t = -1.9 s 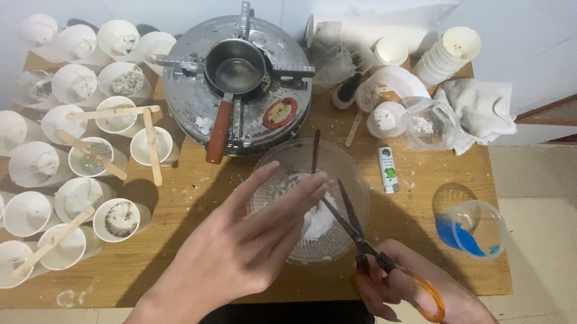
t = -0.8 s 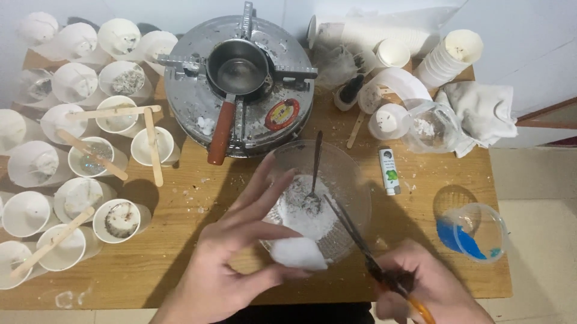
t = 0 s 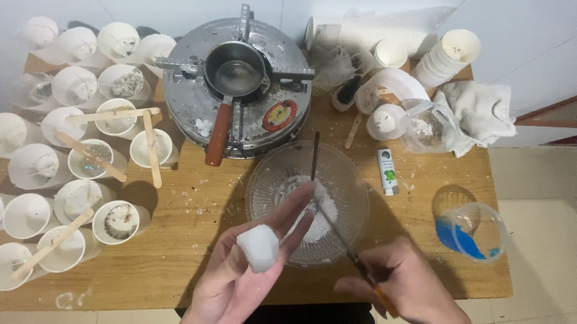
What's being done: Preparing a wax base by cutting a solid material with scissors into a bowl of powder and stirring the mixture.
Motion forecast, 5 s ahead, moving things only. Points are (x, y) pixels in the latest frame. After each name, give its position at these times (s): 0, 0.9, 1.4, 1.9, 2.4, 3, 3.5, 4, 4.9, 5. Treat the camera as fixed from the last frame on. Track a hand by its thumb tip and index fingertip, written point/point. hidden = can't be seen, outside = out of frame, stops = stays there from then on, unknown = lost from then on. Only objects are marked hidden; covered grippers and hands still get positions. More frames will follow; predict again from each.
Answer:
orange-handled scissors: (361, 265) (352, 212) (324, 225) (324, 192) (335, 189) (354, 164) (382, 116) (366, 117) (328, 152) (332, 152)
white wax chunk: (259, 248) (361, 283) (339, 286) (321, 230) (337, 238) (247, 188) (294, 171) (312, 135) (293, 161) (292, 162)
left hand: (242, 253)/(276, 244) (366, 299)/(357, 277) (341, 287)/(344, 278) (314, 226)/(334, 233) (334, 236)/(340, 238) (224, 180)/(266, 179) (284, 114)/(312, 128) (310, 98)/(321, 90) (260, 116)/(309, 131) (257, 114)/(305, 133)
right hand: (331, 288)/(380, 296) (343, 239)/(382, 212) (347, 287)/(352, 205) (367, 210)/(374, 200) (343, 187)/(362, 155) (350, 167)/(356, 159) (369, 135)/(362, 140) (352, 129)/(344, 130) (317, 163)/(322, 141) (319, 166)/(333, 164)

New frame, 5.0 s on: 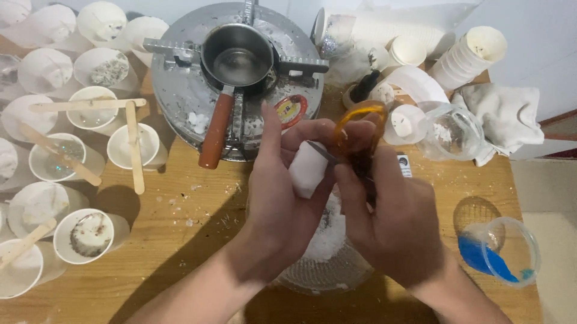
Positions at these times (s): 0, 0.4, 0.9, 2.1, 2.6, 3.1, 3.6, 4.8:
orange-handled scissors: (358, 157) (351, 166) (358, 166) (351, 174) (363, 170) (368, 171) (360, 170) (351, 171)
white wax chunk: (308, 168) (308, 174) (314, 176) (312, 179) (315, 179) (318, 181) (314, 181) (313, 179)
left hand: (266, 109)/(327, 132) (266, 109)/(335, 145) (270, 110)/(340, 144) (267, 107)/(342, 152) (268, 109)/(355, 152) (269, 112)/(355, 153) (266, 109)/(354, 153) (269, 107)/(358, 151)
right hand: (342, 174)/(359, 172) (340, 181)/(359, 168) (344, 181)/(363, 170) (337, 186)/(355, 154) (346, 183)/(366, 178) (350, 183)/(372, 185) (343, 183)/(362, 168) (338, 184)/(364, 142)

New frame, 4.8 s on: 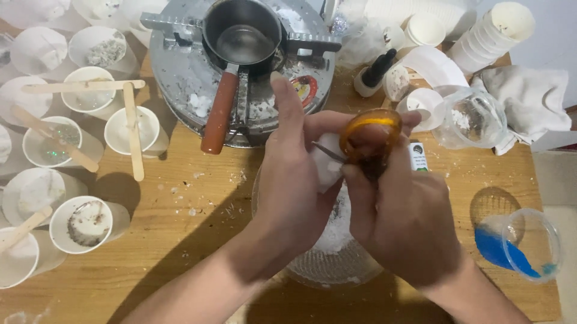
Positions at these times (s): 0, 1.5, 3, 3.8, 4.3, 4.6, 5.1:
orange-handled scissors: (368, 155) (380, 151) (371, 151) (384, 143) (368, 150) (367, 155) (382, 147)
left hand: (279, 80)/(380, 130) (277, 87)/(378, 136) (274, 81)/(371, 132) (267, 86)/(380, 130) (260, 86)/(357, 132) (267, 83)/(363, 136) (260, 80)/(368, 127)
right hand: (354, 170)/(383, 123) (362, 166)/(380, 150) (354, 163)/(372, 130) (365, 161)/(381, 150) (351, 167)/(370, 130) (351, 171)/(377, 128) (361, 165)/(376, 128)

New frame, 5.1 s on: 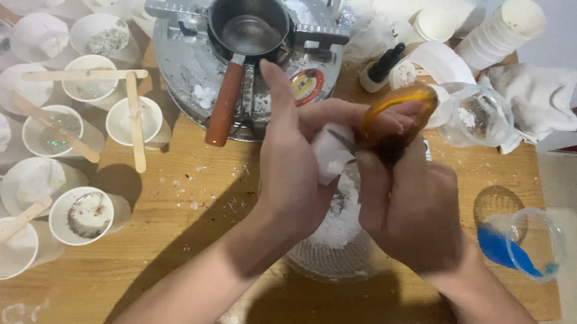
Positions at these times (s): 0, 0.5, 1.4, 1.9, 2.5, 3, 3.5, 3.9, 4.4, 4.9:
orange-handled scissors: (390, 140) (371, 142) (398, 137) (411, 137) (458, 194) (416, 188) (400, 200) (398, 215) (422, 166) (413, 186)
white wax chunk: (332, 153) (328, 158) (333, 155) (333, 154) (333, 155) (359, 169) (359, 161) (352, 157) (342, 209) (340, 204)
left hand: (268, 67)/(379, 118) (258, 78)/(362, 127) (261, 67)/(394, 124) (264, 66)/(384, 100) (241, 72)/(334, 58) (244, 81)/(384, 41) (236, 86)/(385, 32) (221, 82)/(375, 29) (224, 123)/(351, 64) (217, 117)/(353, 57)
right hand: (368, 158)/(385, 121) (356, 161)/(387, 111) (377, 156)/(390, 132) (392, 151)/(392, 129) (439, 208)/(429, 232) (402, 202)/(418, 204) (391, 210)/(410, 217) (387, 232)/(382, 210) (405, 181)/(416, 175) (401, 202)/(416, 210)

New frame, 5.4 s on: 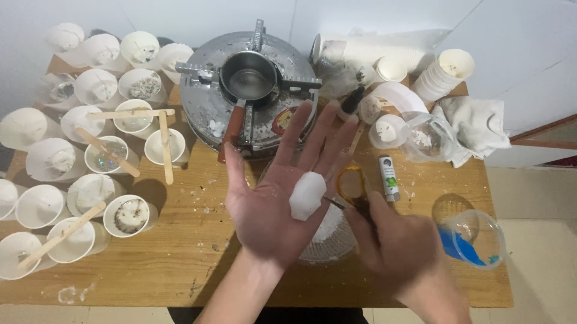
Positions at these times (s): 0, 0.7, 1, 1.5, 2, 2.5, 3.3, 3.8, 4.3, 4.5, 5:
orange-handled scissors: (360, 202) (333, 204) (328, 205) (342, 203) (355, 202) (368, 196) (364, 213) (359, 221) (373, 220) (375, 222) (380, 218)
white wax chunk: (307, 195) (323, 185) (318, 186) (329, 186) (318, 186) (288, 221) (290, 218) (278, 210) hidden hidden hidden
left hand: (223, 141)/(308, 105) (221, 183)/(297, 108) (225, 186)/(308, 109) (233, 182)/(322, 110) (234, 161)/(320, 122) (365, 224)/(320, 194) (356, 216)/(320, 193) (337, 197)/(307, 191) (319, 192)/(316, 183) (324, 195)/(301, 218) (319, 191)/(319, 191)
right hand: (352, 215)/(363, 216) (324, 223)/(336, 196) (320, 224)/(330, 209) (334, 224)/(334, 218) (343, 223)/(340, 232) (351, 213)/(344, 227) (396, 214)/(338, 228) (386, 219)/(329, 198) (398, 210)/(348, 229) (382, 250)/(357, 239) (397, 205)/(370, 247)

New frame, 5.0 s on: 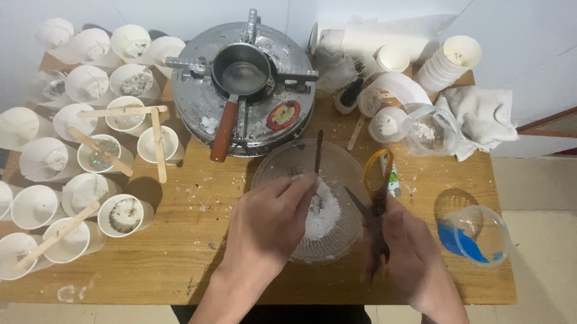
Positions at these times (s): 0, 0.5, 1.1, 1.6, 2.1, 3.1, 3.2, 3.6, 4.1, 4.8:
orange-handled scissors: (376, 216) (392, 195) (355, 184) (399, 197) (397, 194) (386, 175) (383, 175) (374, 183) (382, 190) (394, 188)
white wax chunk: hidden (286, 208) (321, 199) (370, 205) (366, 206) (380, 200) (374, 200) (350, 195) (361, 205) (374, 206)
left hand: (313, 188)/(313, 188) (249, 139)/(313, 152) (221, 167)/(302, 117) (311, 197)/(263, 138) (322, 191)/(318, 181) (318, 196)/(306, 156) (337, 221)/(327, 157) (354, 197)/(315, 132) (227, 189)/(273, 127) (299, 181)/(310, 166)
right hand: (394, 203)/(366, 245) (385, 191)/(367, 239) (305, 212)/(321, 170) (360, 214)/(363, 208) (357, 214)/(362, 208) (399, 195)/(350, 201) (394, 194)/(347, 200) (348, 193)/(372, 223) (362, 206)/(357, 199) (379, 205)/(371, 192)

